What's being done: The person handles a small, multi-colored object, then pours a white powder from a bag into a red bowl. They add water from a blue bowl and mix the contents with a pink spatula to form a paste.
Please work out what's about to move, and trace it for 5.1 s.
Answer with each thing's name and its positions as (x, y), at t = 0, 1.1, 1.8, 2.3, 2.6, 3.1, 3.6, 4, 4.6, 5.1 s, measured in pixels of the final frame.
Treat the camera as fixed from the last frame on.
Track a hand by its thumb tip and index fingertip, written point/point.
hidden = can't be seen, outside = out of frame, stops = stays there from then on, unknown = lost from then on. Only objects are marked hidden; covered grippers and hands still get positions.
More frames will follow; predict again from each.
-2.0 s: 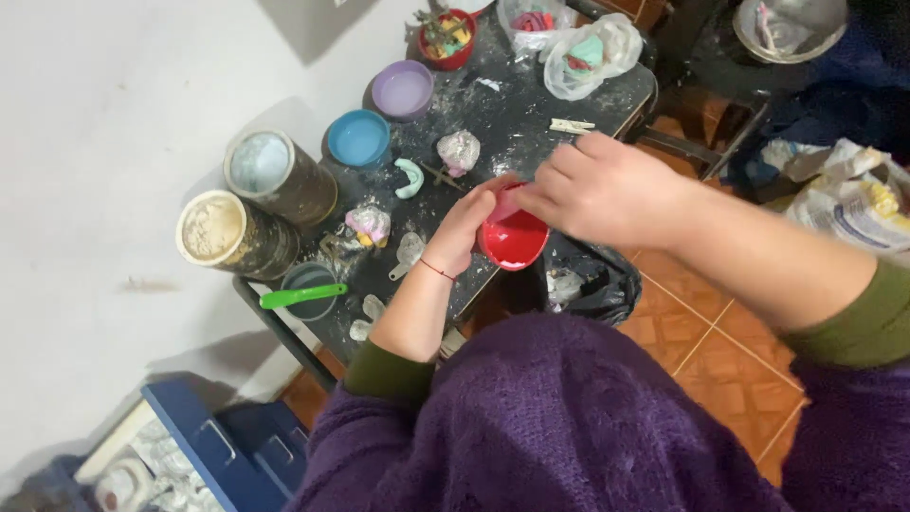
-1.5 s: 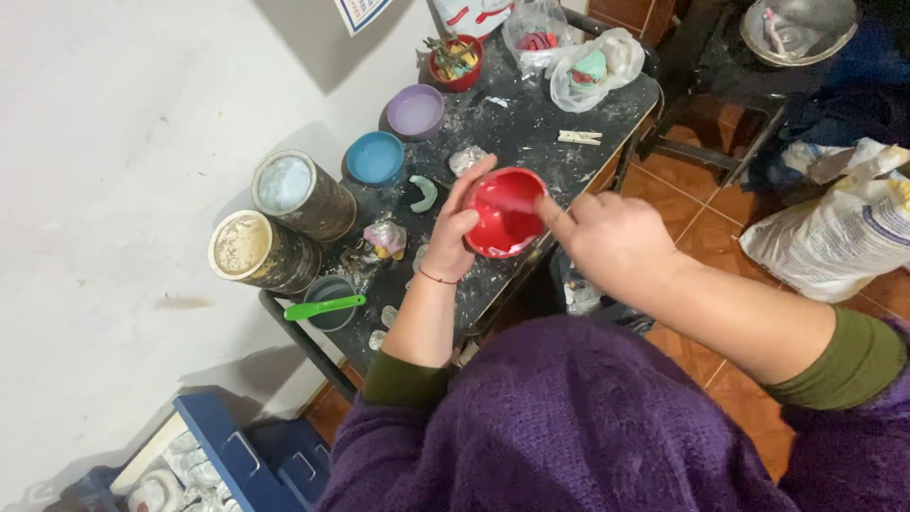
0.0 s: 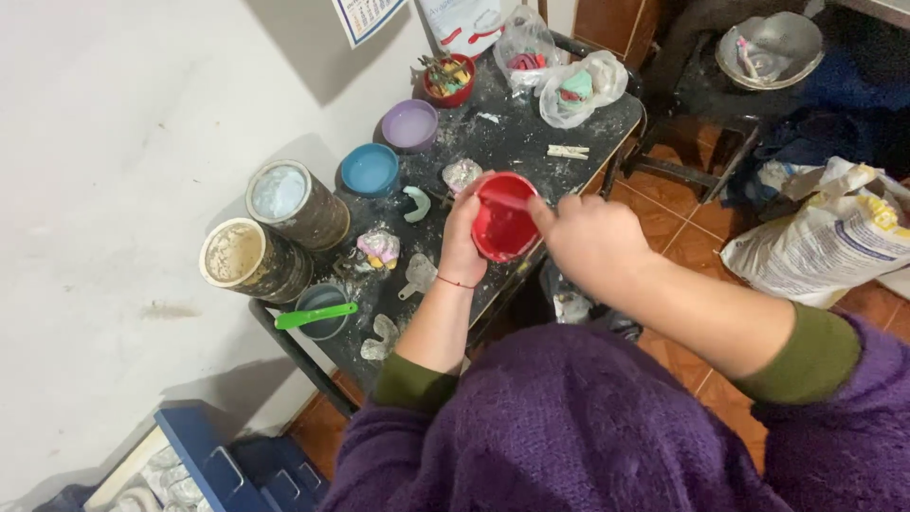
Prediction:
red mixing bowl: (505, 218) (509, 215) (489, 212) (473, 206) (496, 232) (508, 239) (506, 237) (515, 225) (501, 228) (497, 225)
pink spatula: (509, 201) (526, 207) (512, 232) (540, 203) (556, 196) (517, 202) (552, 212) (516, 230) (570, 229) (569, 227)
left hand: (470, 196)/(485, 176) (495, 199)/(495, 174) (481, 209)/(480, 174) (423, 197)/(448, 165) (459, 196)/(498, 188) (440, 177)/(512, 194) (463, 199)/(511, 196) (479, 191)/(512, 192) (473, 202)/(495, 190) (480, 206)/(491, 187)
right hand: (560, 244)/(539, 212) (568, 243)/(547, 207) (538, 255)/(537, 243) (572, 241)/(552, 241) (597, 207)/(585, 188) (560, 217)/(547, 191) (593, 219)/(580, 205) (560, 237)/(545, 215) (603, 245)/(600, 230) (601, 239)/(603, 230)

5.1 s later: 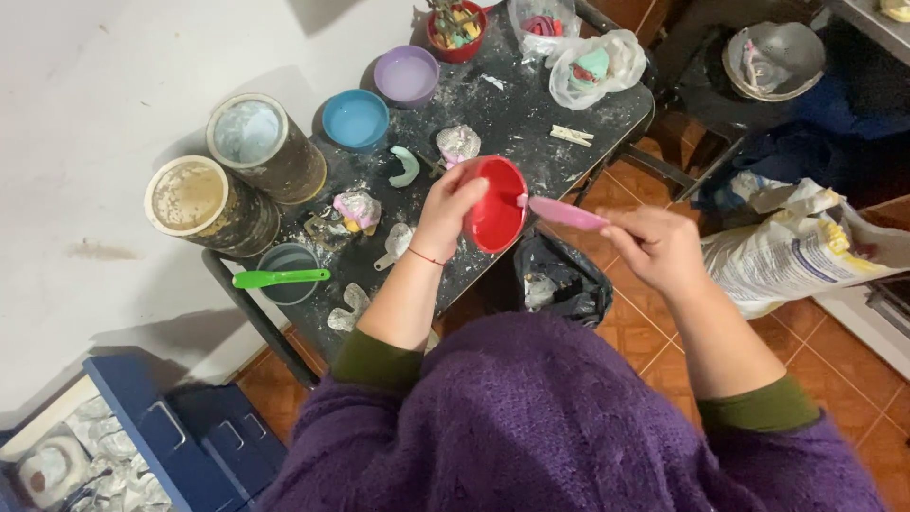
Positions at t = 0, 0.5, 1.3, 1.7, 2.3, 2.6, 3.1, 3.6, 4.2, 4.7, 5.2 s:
red mixing bowl: (493, 205) (471, 189) (485, 200) (517, 204) (497, 176) (469, 226) (481, 248) (473, 266) (466, 216) (452, 215) (452, 215)
pink spatula: (569, 215) (492, 226) (533, 219) (568, 197) (596, 228) (595, 262) (586, 249) (531, 230) (505, 191) (516, 192) (516, 192)
left hand: (479, 182)/(490, 162) (467, 181)/(462, 146) (442, 169)/(476, 160) (521, 209)/(513, 168) (465, 184)/(463, 153) (411, 222)/(438, 201) (436, 244)/(460, 222) (457, 284)/(450, 262) (460, 242)/(440, 224) (416, 278)/(399, 256) (326, 265)/(342, 280)
right hand: (601, 231)/(604, 223) (517, 260)/(516, 241) (571, 236)/(558, 217) (592, 227)/(584, 194) (609, 277)/(595, 255) (626, 296)/(612, 273) (592, 288)/(581, 287) (542, 244)/(529, 246) (536, 197)/(521, 186) (594, 203)/(601, 204) (639, 246)/(642, 261)

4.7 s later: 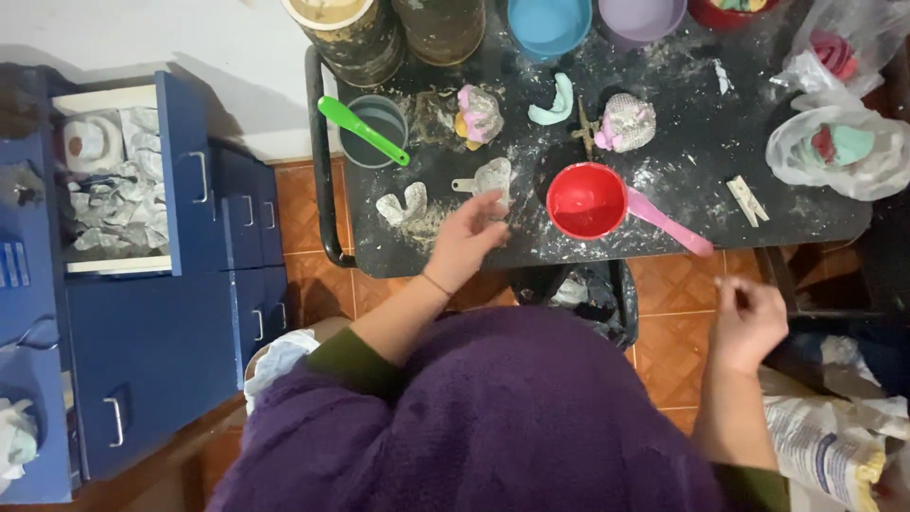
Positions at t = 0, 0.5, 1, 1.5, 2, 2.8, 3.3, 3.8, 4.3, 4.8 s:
left hand: (500, 228)/(498, 194) (430, 162)/(434, 185) (415, 141)/(435, 143) (434, 178)/(420, 109) (436, 221)/(399, 149) (508, 263)/(467, 197) (789, 1)/outside outside outside outside
right hand: (723, 282)/(729, 289) (725, 350)/(713, 363) (702, 392)/(732, 383) (672, 384)/(724, 376) (689, 356)/(741, 336) (714, 338)/(718, 346) (692, 415)/(694, 427) (642, 429)/(642, 435) (657, 422)/(658, 424) (752, 342)/(766, 321)

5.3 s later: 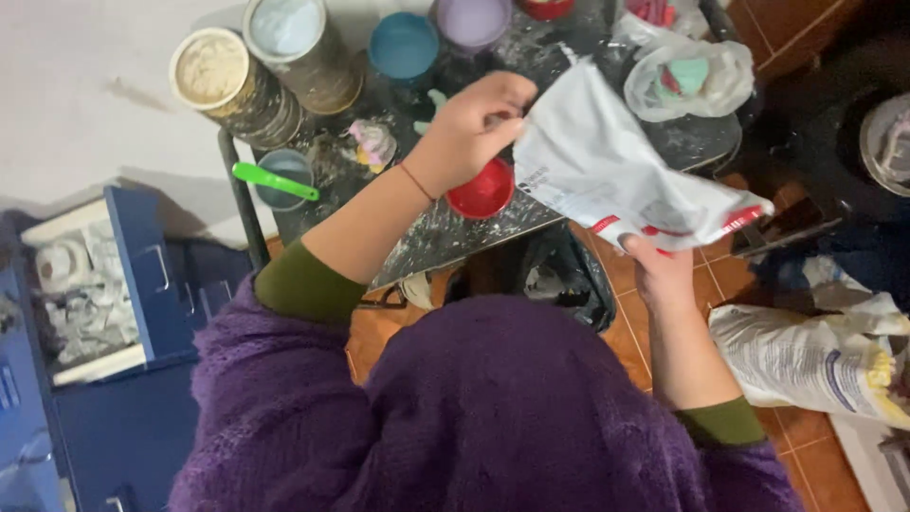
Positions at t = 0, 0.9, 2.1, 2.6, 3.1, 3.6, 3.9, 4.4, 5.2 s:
white and red powder bag: (614, 174) (556, 167) (550, 164) stops
left hand: (518, 127)/(520, 112) (486, 176)/(481, 111) (484, 212)/(485, 133) (487, 207)/(487, 129) (489, 201)/(485, 120) (480, 200)/(482, 123) stops
right hand: (627, 237)/(646, 192) (573, 216)/(582, 184) stops

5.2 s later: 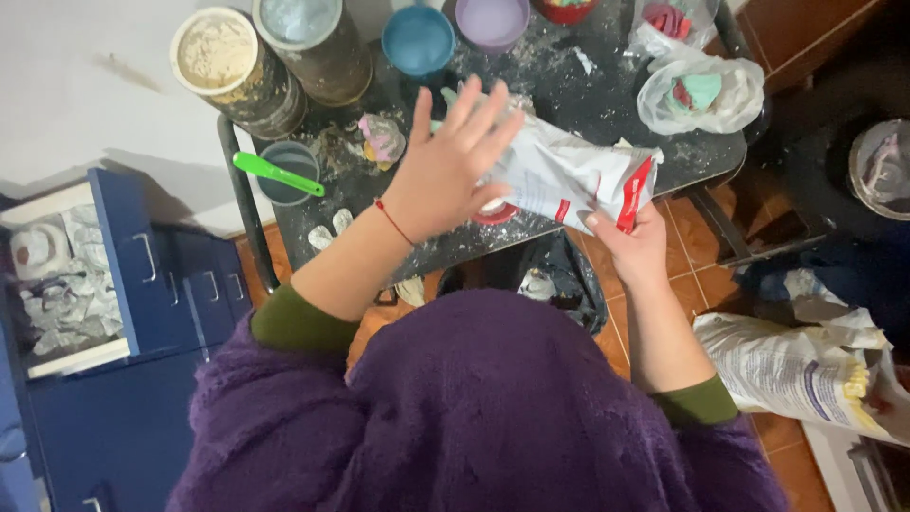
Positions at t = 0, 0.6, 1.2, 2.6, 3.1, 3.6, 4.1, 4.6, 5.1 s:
red mixing bowl: (493, 209) (493, 209) (493, 209) (493, 209) (493, 209) (493, 209) (490, 193) (480, 200) (475, 199)
white and red powder bag: (569, 171) (571, 170) (573, 169) (581, 164) (580, 164) (595, 157) (594, 162) (567, 182) (564, 181)
left hand: (500, 201)/(518, 123) (510, 193)/(524, 110) (514, 184)/(525, 101) (515, 168)/(507, 78) (524, 177)/(521, 80) (502, 141)/(493, 100) (466, 198)/(475, 197) (461, 209)/(459, 179) (460, 208)/(462, 179)
right hand: (590, 219)/(602, 191) (590, 219)/(602, 189) (593, 218)/(606, 190) (604, 222)/(617, 196) (603, 222)/(613, 198) (621, 223)/(611, 201) (622, 224)/(612, 206) (601, 236)/(616, 212) (597, 239)/(613, 210)

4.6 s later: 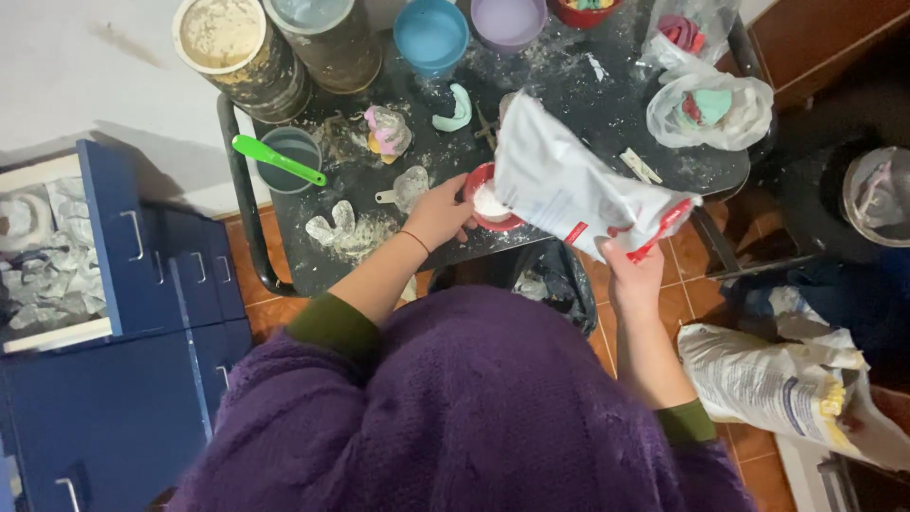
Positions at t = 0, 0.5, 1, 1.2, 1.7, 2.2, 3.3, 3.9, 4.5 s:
white and red powder bag: (577, 185) (575, 184) (577, 181) (577, 178) (592, 168) (578, 176) (587, 168) (596, 164) (683, 171)
left hand: (469, 205)/(468, 173) (467, 203)/(471, 173) (467, 203)/(470, 173) (469, 202)/(469, 174) (468, 201)/(470, 174) (469, 201)/(469, 173) (466, 202)/(467, 174) (466, 201)/(466, 174) (490, 156)/(478, 113)
right hand: (607, 242)/(623, 220) (603, 245)/(621, 217) (603, 244)/(620, 221) (603, 243)/(622, 217) (612, 236)/(624, 213) (604, 238)/(621, 211) (609, 236)/(607, 217) (617, 236)/(606, 219) (673, 242)/(627, 221)

